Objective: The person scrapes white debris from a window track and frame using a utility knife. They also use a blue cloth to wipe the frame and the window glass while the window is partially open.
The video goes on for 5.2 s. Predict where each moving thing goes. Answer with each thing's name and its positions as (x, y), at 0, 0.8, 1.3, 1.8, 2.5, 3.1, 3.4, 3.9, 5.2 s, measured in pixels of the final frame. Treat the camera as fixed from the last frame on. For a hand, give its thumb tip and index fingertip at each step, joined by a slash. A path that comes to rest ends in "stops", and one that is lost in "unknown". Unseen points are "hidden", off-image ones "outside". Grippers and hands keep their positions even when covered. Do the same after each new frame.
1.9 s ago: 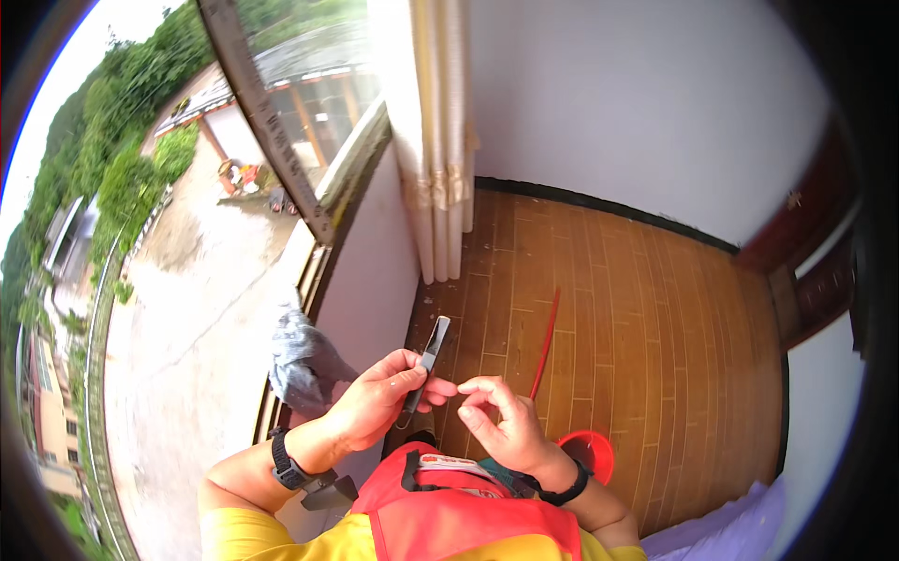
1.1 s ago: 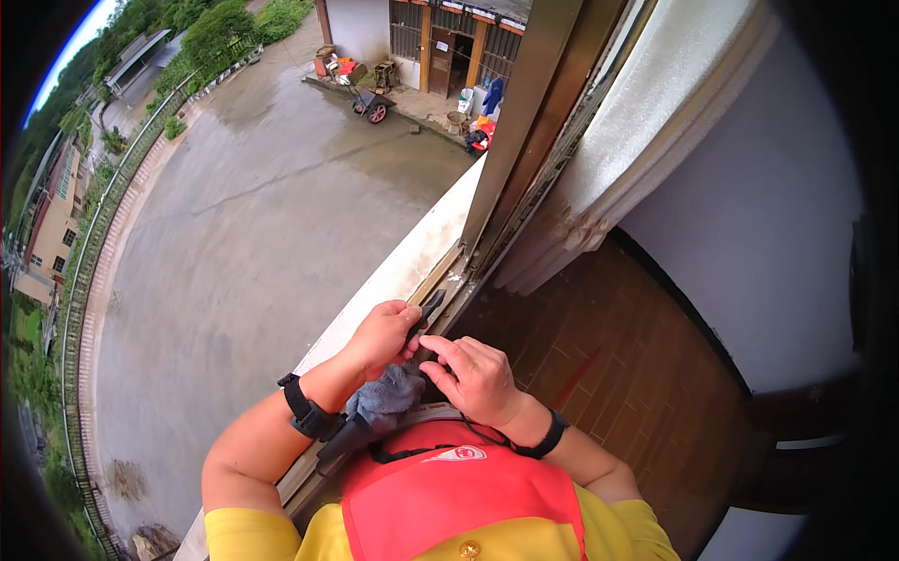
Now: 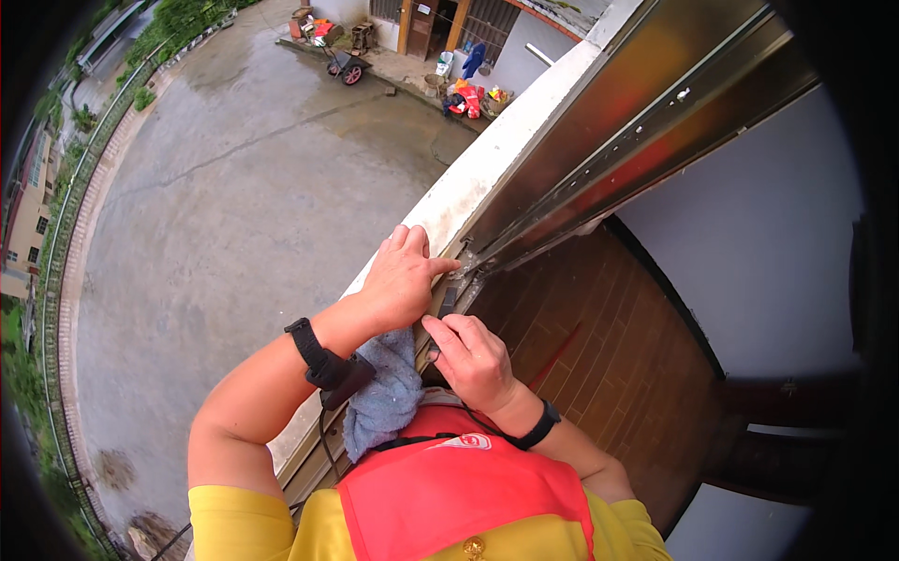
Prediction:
black utility knife: (442, 314) (451, 301) (424, 281) (442, 307) (428, 313) (532, 334) (562, 324) (506, 353) (516, 345)
blue cloth: (384, 390) (384, 390) (384, 390) (384, 390) (384, 390) (384, 390) (384, 390) (396, 382) (377, 489)
left hand: (426, 283)/(453, 265) (434, 277)/(454, 267) (347, 249)/(386, 227) (430, 279)/(456, 265) (382, 257)/(382, 239) (484, 269)/(462, 250) (438, 290)/(416, 286) (383, 377)/(374, 362) (339, 479)/(319, 477)
right hand: (440, 347)/(432, 321) (453, 319)/(445, 297) (428, 296)/(414, 279) (442, 336)/(437, 318) (425, 327)/(424, 318) (537, 325)/(532, 319) (546, 301)/(540, 296) (482, 347)/(474, 340) (491, 364)/(473, 361)

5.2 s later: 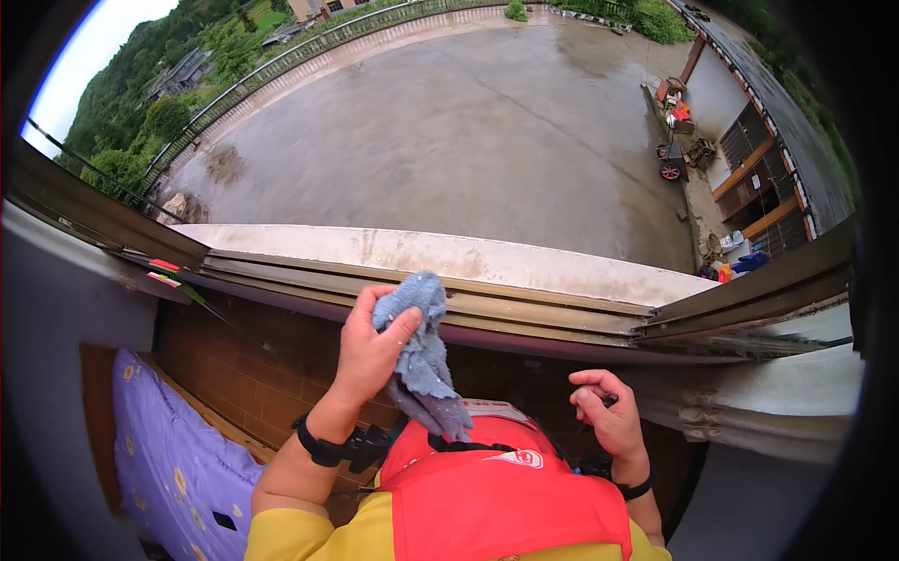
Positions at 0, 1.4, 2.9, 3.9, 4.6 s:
blue cloth: (420, 348) (647, 384) (613, 367) (655, 372) (655, 346)
sliding window pane with plain frame: (766, 292) (800, 262) (485, 147) (525, 134) (646, 115)
sliding window pane with printed tape: (794, 323) (794, 323) (794, 323) (843, 309) hidden
left hand: (416, 310)/(403, 294) (693, 326)/(722, 294) (251, 234)/(241, 221) (255, 218)/(241, 210) (274, 231)/(252, 232)
right hand: (579, 390)/(571, 376) (637, 379)/(686, 341) (610, 365)/(637, 326) (659, 374)/(687, 336) (649, 337)/(687, 326)

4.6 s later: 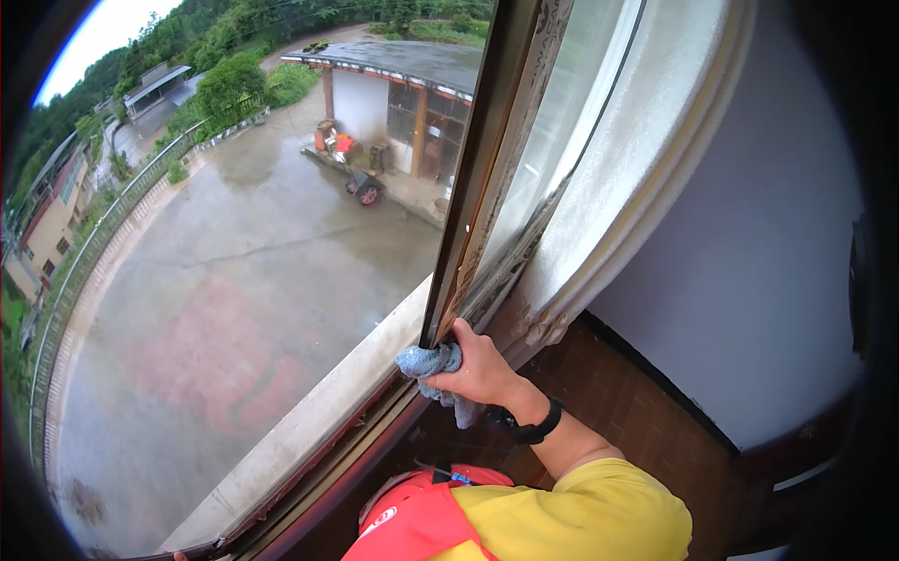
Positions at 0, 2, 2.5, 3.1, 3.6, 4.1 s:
blue cloth: (435, 373) (427, 341) (473, 335) (598, 239) (581, 205) (599, 206)
sliding window pane with plain frame: (253, 295) (322, 249) stops
sliding window pane with printed tape: (548, 140) outside (447, 80) (495, 146) (501, 154) (478, 179)
cream curtain: (646, 168) (646, 168) (646, 168) (642, 173) (671, 182) (670, 188)
right hand: (426, 373)/(444, 332) (423, 370)/(431, 323) (469, 322)/(458, 302) (609, 206)/(624, 198) (591, 172)/(600, 164) (600, 184)/(591, 167)

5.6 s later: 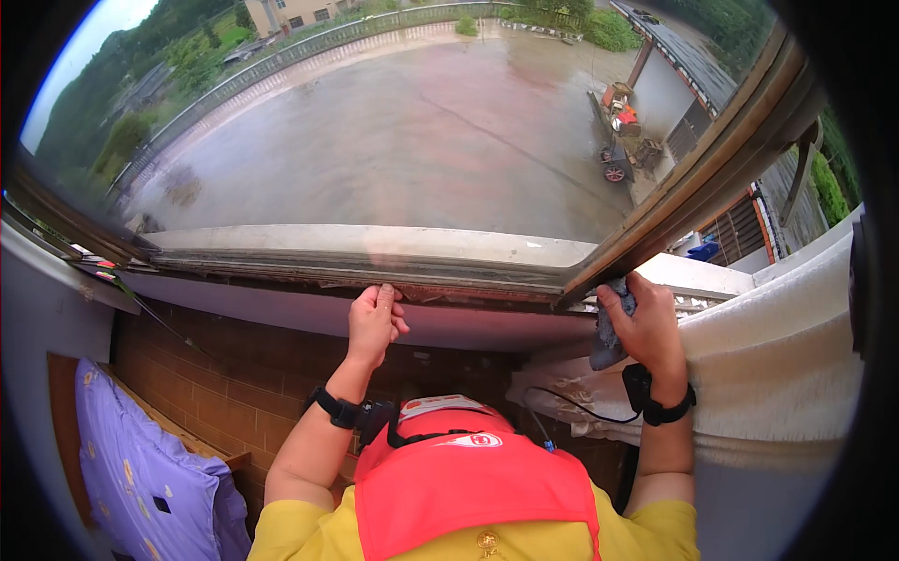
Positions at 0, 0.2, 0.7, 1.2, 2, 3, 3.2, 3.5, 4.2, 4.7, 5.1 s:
black utility knife: hidden hidden hidden hidden hidden (746, 415) (709, 371) (566, 376) (493, 306) (493, 304) (626, 315)
blue cloth: (610, 323) (596, 331) (575, 350) (552, 345) (474, 331) (386, 359) (425, 379) (543, 440) (510, 434) (504, 436) (495, 443)
sliding window pane with printed tape: (372, 161) (332, 168) (301, 212) (289, 228) (209, 227) (282, 242) stops
cream curtain: (751, 372) (751, 372) (751, 372) (751, 372) (751, 372) (754, 412) (802, 391) stops
left hand: (392, 283)/(398, 299) (373, 317)/(379, 333) (384, 301)/(385, 310) (406, 313)/(387, 312) (410, 335)/(413, 328) (366, 362)/(372, 343) (400, 382)/(409, 370) (531, 379)/(542, 373) (497, 396)/(500, 387) (489, 400)/(496, 398) (474, 409)/(481, 409)
right hand: (602, 285)/(621, 290) (587, 294)/(610, 299) (561, 314)/(584, 311) (537, 315)/(562, 310) (460, 298)/(490, 289) (763, 390)/(766, 378) (751, 365)/(743, 350) (592, 365)/(578, 354) (528, 312)/(501, 297) (527, 315)/(501, 299) (639, 329)/(629, 314)

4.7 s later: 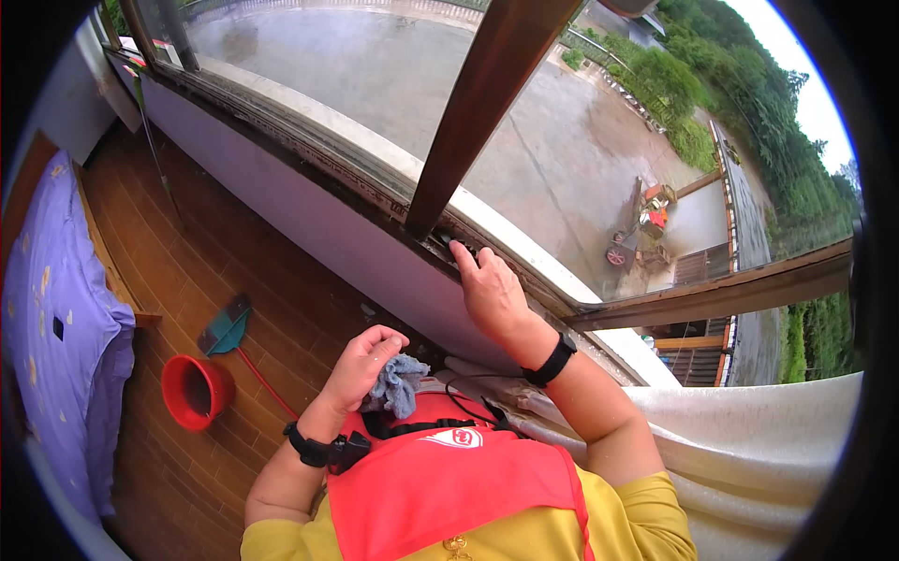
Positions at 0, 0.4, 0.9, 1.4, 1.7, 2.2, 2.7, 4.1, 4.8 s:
black utility knife: (449, 247) (572, 327) (565, 336) (603, 368) (603, 369) (474, 276) (513, 287) (453, 262) (482, 280)
blue cloth: (395, 384) (383, 388) (382, 389) (391, 392) (412, 392) (394, 395) (372, 391) (389, 395) (382, 397)
left hand: (398, 337)/(405, 340) (379, 340)/(386, 345) (381, 343)/(387, 350) (396, 344)/(400, 352) (416, 348)/(420, 355) (397, 352)/(403, 356) (370, 351)/(378, 355) (388, 357)/(395, 360) (382, 357)/(389, 359)
right hand: (476, 274)/(459, 246) (579, 347)/(575, 328) (575, 356)/(572, 340) (613, 383)/(610, 372) (625, 385)/(619, 378) (486, 306)/(486, 281) (520, 314)/(518, 291) (492, 283)/(472, 268) (510, 302)/(499, 287)

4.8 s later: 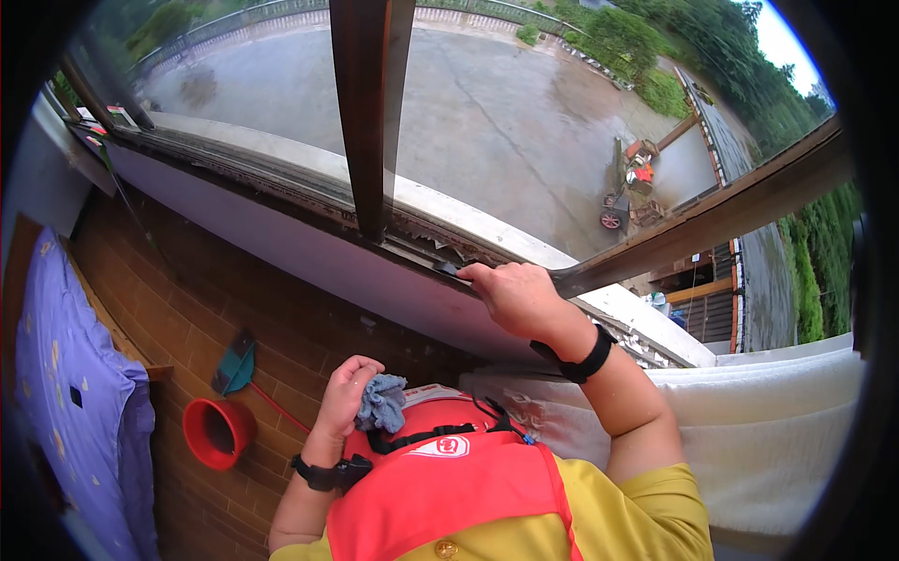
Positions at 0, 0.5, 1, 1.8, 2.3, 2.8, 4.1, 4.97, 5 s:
black utility knife: (454, 271) (385, 246) (389, 248) (387, 245) (417, 254) (432, 244) (547, 284) (579, 295) (580, 295)
blue cloth: (381, 403) (384, 397) (376, 393) (373, 390) (362, 293) (370, 370) (433, 283) (485, 339) (489, 364)
left hand: (373, 364)/(382, 365) (372, 359)/(381, 360) (368, 356)/(377, 356) (361, 355)/(371, 355) (355, 254)/(349, 249) (390, 327)/(383, 324) (421, 231)/(426, 239) (491, 289)/(487, 296) (506, 314)/(495, 318)
right hand: (486, 287)/(473, 275) (404, 267)/(396, 248) (409, 265)/(403, 248) (406, 262)/(396, 241) (440, 272)/(437, 254) (455, 267)/(444, 246) (573, 311)/(565, 291) (604, 322)/(597, 305) (605, 322)/(598, 305)

